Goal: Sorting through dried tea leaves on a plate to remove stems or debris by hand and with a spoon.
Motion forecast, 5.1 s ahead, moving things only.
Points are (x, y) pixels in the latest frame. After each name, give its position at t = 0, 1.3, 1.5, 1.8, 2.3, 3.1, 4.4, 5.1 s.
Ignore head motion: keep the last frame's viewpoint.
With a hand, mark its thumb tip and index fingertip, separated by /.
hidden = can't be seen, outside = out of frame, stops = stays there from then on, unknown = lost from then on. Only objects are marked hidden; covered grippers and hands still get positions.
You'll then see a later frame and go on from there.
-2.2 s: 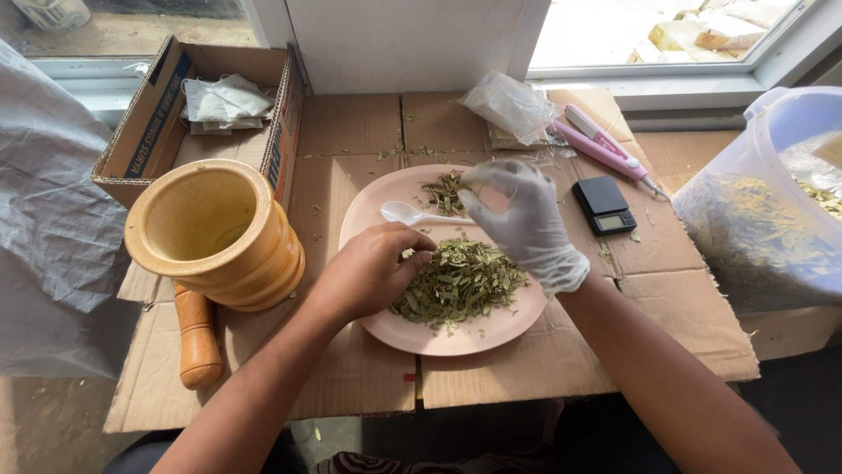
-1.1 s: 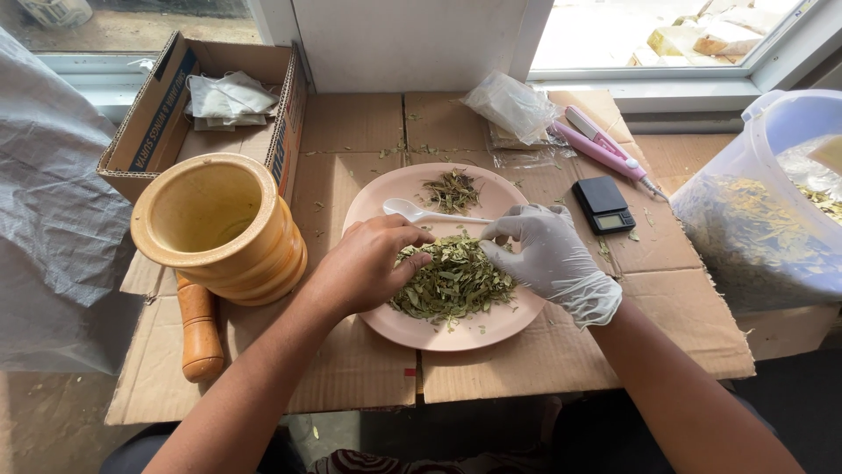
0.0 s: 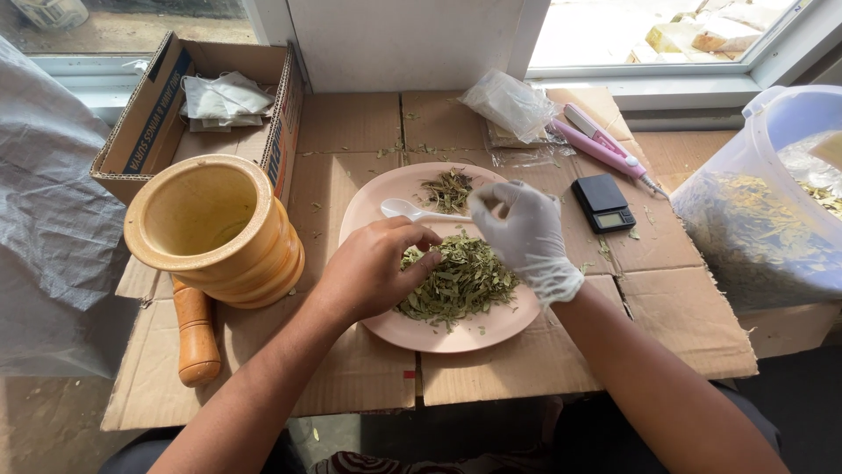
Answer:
left hand: (434, 257)/(437, 244) (438, 286)/(434, 249) (438, 285)/(435, 250) (438, 279)/(437, 248) (456, 259)/(458, 248) (438, 248)/(440, 244) (437, 251)/(439, 246) (440, 261)/(440, 254)
right hand: (465, 202)/(464, 206) (516, 265)/(517, 262) (516, 262)/(523, 258) (511, 250)/(514, 247) (476, 267)/(470, 260) (523, 260)/(514, 255) (464, 276)/(475, 275) (470, 275)/(475, 270)

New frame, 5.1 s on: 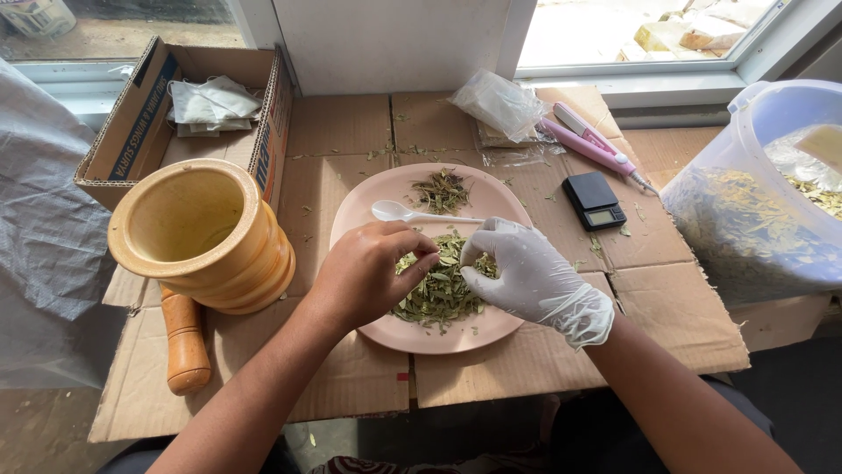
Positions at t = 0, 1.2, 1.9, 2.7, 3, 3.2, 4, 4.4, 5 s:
left hand: (432, 261)/(431, 254) (437, 256)/(437, 252) (436, 253)/(438, 247) (422, 260)/(422, 246) (420, 257)/(422, 246) (422, 256)/(422, 245) (400, 249)/(396, 219) (402, 252)/(395, 233) (395, 249)/(394, 228)
right hand: (463, 275)/(467, 269) (457, 258)/(445, 229) (458, 240)/(453, 237) (501, 235)/(491, 228) (496, 237)/(477, 230) (496, 242)/(455, 232) (502, 238)/(468, 231) (492, 239)/(472, 235) (496, 237)/(479, 234)

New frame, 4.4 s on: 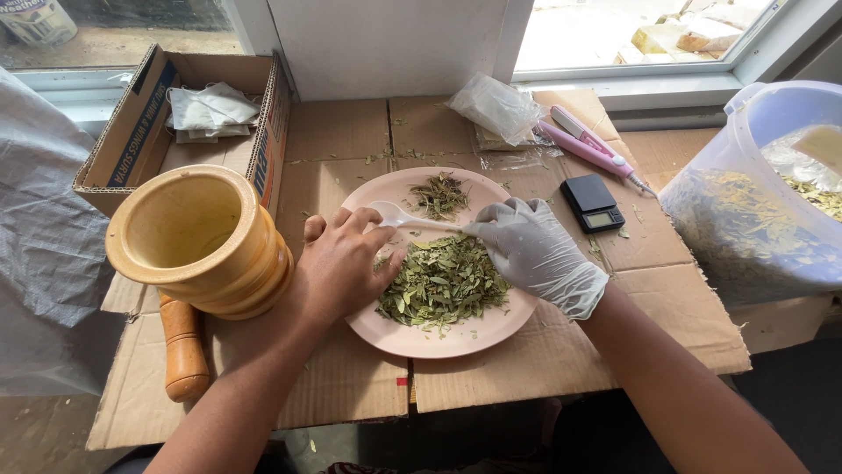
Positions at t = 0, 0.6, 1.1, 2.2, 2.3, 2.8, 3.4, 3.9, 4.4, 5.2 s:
left hand: (400, 256)/(393, 237) (393, 253)/(392, 232) (404, 255)/(410, 243) (427, 261)/(432, 242) (434, 267)/(443, 244) (445, 264)/(448, 257) (436, 252)/(436, 250) (410, 261)/(418, 254) (411, 265)/(418, 261) (431, 267)/(435, 261)
right hand: (490, 242)/(470, 238) (494, 240)/(477, 238) (494, 252)/(454, 243) (479, 253)/(485, 248) (471, 259)/(474, 258) (465, 264)/(465, 262) (451, 259)/(449, 254) (465, 204)/(467, 178) (477, 278)/(477, 277) (459, 250)/(453, 237)

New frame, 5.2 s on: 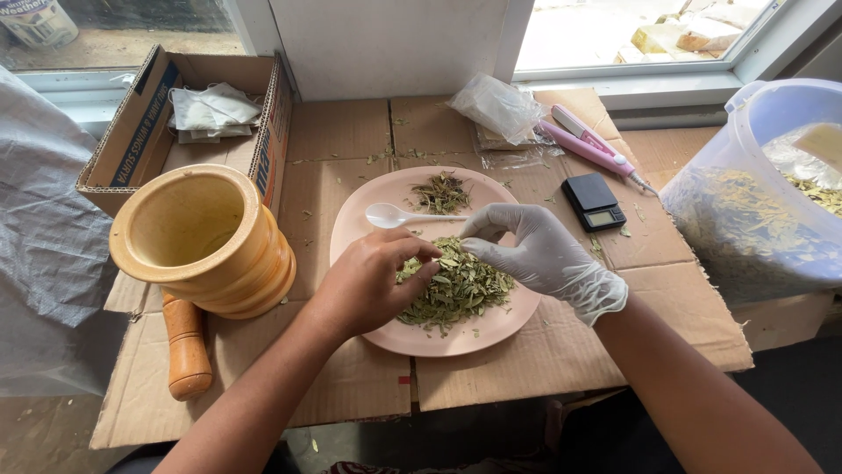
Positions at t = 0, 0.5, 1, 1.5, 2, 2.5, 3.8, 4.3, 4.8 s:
left hand: (433, 265)/(437, 259) (421, 264)/(426, 257) (419, 271)/(418, 263) (405, 247)/(402, 252) (406, 255)/(406, 256) (415, 262)/(415, 263) (450, 266)/(460, 259) (457, 257)/(465, 258) (450, 242)/(449, 240)
right hand: (461, 249)/(455, 236) (458, 197)/(457, 179) (496, 242)/(476, 230) (490, 267)/(479, 263) (486, 265)/(493, 264) (481, 248)/(484, 243) (489, 239)/(490, 234) (492, 234)/(496, 233) (478, 214)/(479, 213)

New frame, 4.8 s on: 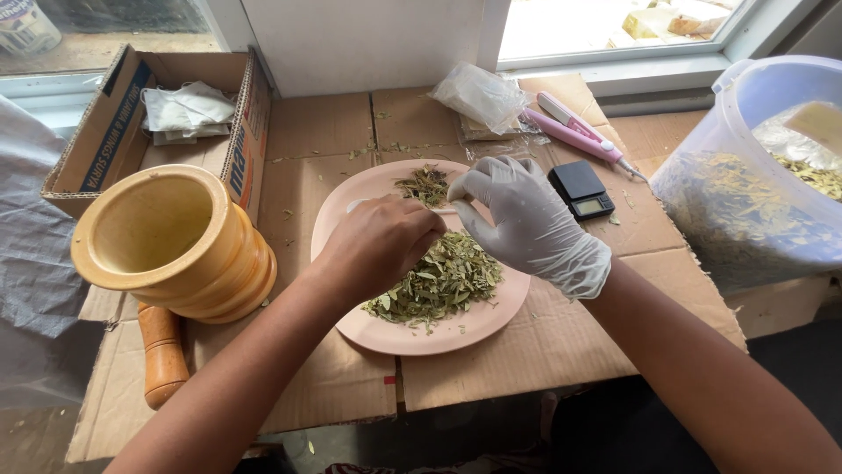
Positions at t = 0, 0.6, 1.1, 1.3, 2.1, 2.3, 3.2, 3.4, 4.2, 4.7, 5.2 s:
small dried tea leaf with stem: (447, 205) (437, 190) (433, 205) (431, 208) (429, 201) (442, 197) hidden hidden hidden hidden hidden
left hand: (432, 237)/(431, 235) (422, 212)/(426, 169) (421, 215)/(428, 173) (421, 216)/(430, 175) (415, 207)/(417, 204) (395, 192)/(404, 185) (426, 248)/(431, 235) (425, 246)/(431, 234) (447, 247)/(451, 233) (435, 226)/(439, 229) (423, 221)/(424, 225)
right hand: (459, 206)/(460, 206) (447, 196)/(443, 200) (444, 209)/(441, 203) (439, 212)/(440, 206) (443, 205)/(434, 196) (449, 207)/(444, 199) (490, 249)/(486, 247) (487, 247)/(490, 244) (468, 240)/(474, 231) (468, 233)/(469, 222) (487, 251)/(492, 243)

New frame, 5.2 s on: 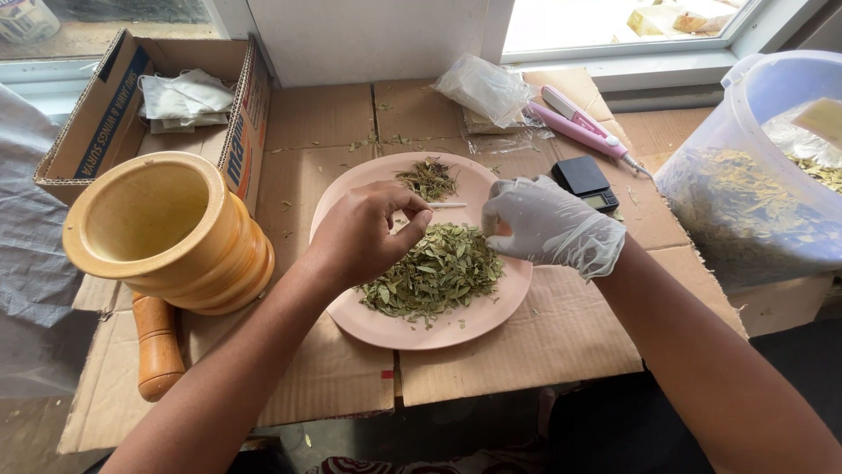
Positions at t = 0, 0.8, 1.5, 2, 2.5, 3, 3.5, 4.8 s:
left hand: (424, 214)/(426, 218) (428, 217)/(433, 222) (449, 230)/(451, 227) (441, 222)/(443, 224) (413, 197)/(407, 199) (414, 180)/(404, 184) (390, 223)/(390, 216) (385, 230)/(388, 225)
right hand: (489, 245)/(494, 237) (477, 241)/(497, 223) (458, 240)/(481, 227) (463, 223)/(484, 207) (472, 219)/(486, 203) (482, 229)/(487, 211) (477, 239)/(493, 223) (475, 237)/(489, 223)

